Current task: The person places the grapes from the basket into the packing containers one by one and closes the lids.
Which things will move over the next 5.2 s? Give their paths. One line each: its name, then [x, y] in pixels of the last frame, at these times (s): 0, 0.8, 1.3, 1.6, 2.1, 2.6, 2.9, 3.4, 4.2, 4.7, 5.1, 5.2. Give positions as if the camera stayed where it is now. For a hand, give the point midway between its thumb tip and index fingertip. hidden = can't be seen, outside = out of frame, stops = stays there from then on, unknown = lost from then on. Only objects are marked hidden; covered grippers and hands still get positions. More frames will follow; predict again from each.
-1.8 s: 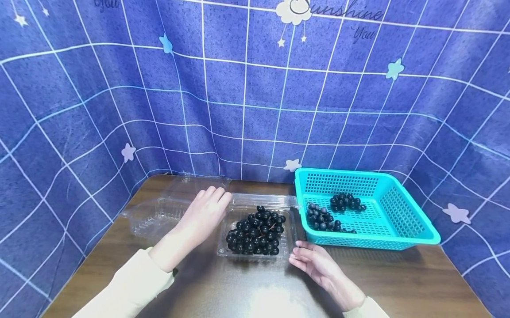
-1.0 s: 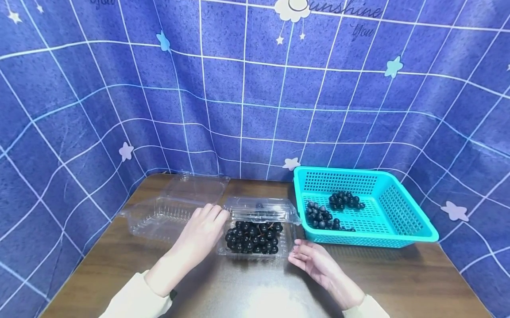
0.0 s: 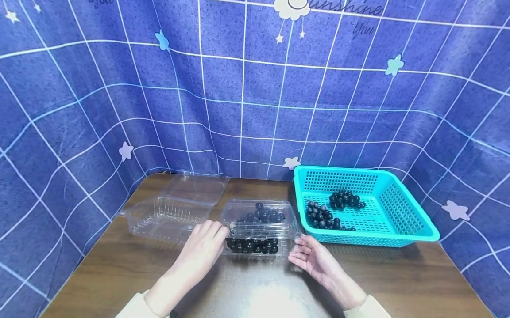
left hand: [219, 239] [218, 245] [218, 248] [218, 249] [219, 248] [216, 241] [215, 239] [214, 241] [217, 247] stops
right hand: [293, 239] [292, 237] [289, 244] [289, 246] [288, 245] [289, 247] stops

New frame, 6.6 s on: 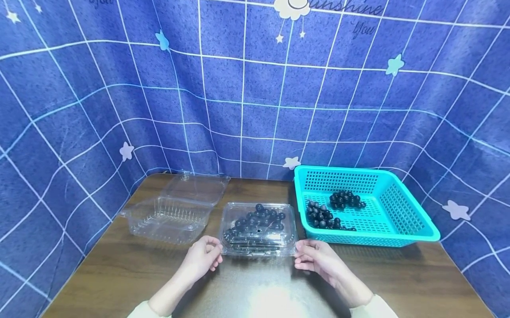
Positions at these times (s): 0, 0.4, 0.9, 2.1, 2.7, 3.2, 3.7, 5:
clear plastic clamshell container filled with grapes: [259, 230] [259, 229] [259, 229] [259, 228] [259, 229] [259, 226] [258, 220] [259, 208]
left hand: [216, 245] [212, 244] [231, 245] [261, 249] [259, 248] [259, 244] [258, 238] [260, 223]
right hand: [290, 247] [299, 246] [309, 242] [317, 233] stops

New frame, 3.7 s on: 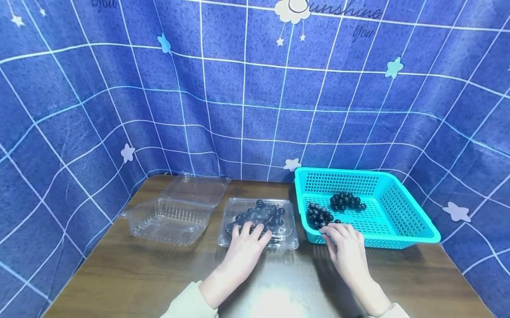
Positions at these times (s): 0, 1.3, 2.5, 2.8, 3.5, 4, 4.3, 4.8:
clear plastic clamshell container filled with grapes: [259, 222] [260, 210] [261, 197] [262, 196] [262, 191] stops
left hand: [259, 239] [260, 225] [261, 208] [261, 206] [261, 200] stops

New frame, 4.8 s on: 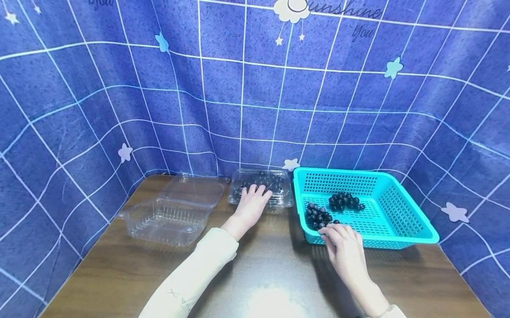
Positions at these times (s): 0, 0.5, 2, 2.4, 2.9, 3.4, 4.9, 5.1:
left hand: [260, 197] [262, 197] [233, 189] [216, 194] [194, 195] [177, 197] [148, 209] [145, 211]
right hand: [316, 233] [316, 234] [316, 234] [316, 234] [316, 234] [315, 234] [319, 227] [325, 217]

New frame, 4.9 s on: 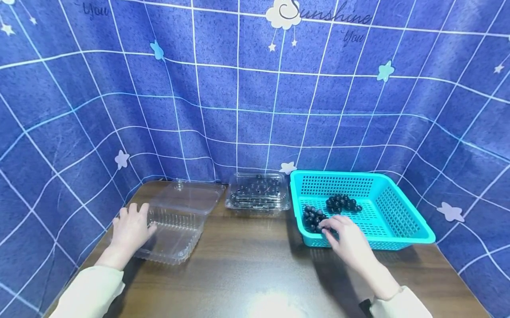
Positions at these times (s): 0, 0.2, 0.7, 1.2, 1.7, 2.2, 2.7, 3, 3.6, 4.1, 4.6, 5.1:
empty clear plastic clamshell container: [171, 224] [171, 225] [172, 226] [174, 226] [180, 225] [183, 225] [183, 226] [183, 227] [182, 224] [181, 218] [187, 215] [198, 214]
bunch of dark grapes: [316, 219] [316, 219] [316, 219] [316, 219] [316, 219] [315, 220] [316, 220] [316, 219] [320, 217] [325, 213] [333, 204] [332, 195]
left hand: [145, 215] [142, 217] [136, 220] [134, 224] [139, 228] [142, 230] [142, 232] [141, 231] [137, 226] [135, 218] [141, 214] [152, 212]
right hand: [316, 229] [321, 219] [323, 210] [311, 216] [305, 220] [304, 223] [306, 222] [306, 220] [311, 220] [316, 215] [323, 204] [323, 195]

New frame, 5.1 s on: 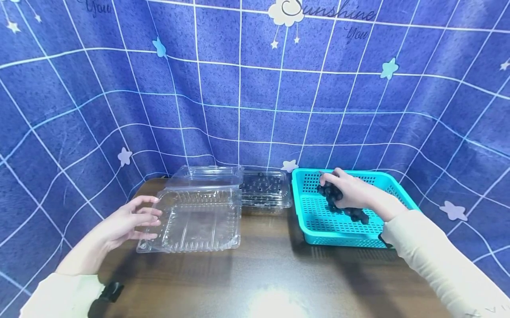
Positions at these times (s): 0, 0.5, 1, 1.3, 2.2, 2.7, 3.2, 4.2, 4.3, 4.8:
empty clear plastic clamshell container: [199, 212] [211, 213] [226, 217] [234, 221] [250, 224] [252, 223] [254, 225] [256, 233] stops
bunch of dark grapes: [334, 194] [329, 184] [324, 178] [318, 175] [301, 179] [285, 186] [269, 196] [254, 223] [254, 226] [253, 233]
left hand: [154, 209] [164, 209] [179, 211] [187, 213] [205, 219] [210, 223] [214, 227] [217, 233] stops
right hand: [325, 193] [322, 186] [317, 180] [311, 178] [294, 183] [279, 191] [264, 203] [249, 232] [249, 234] [249, 242]

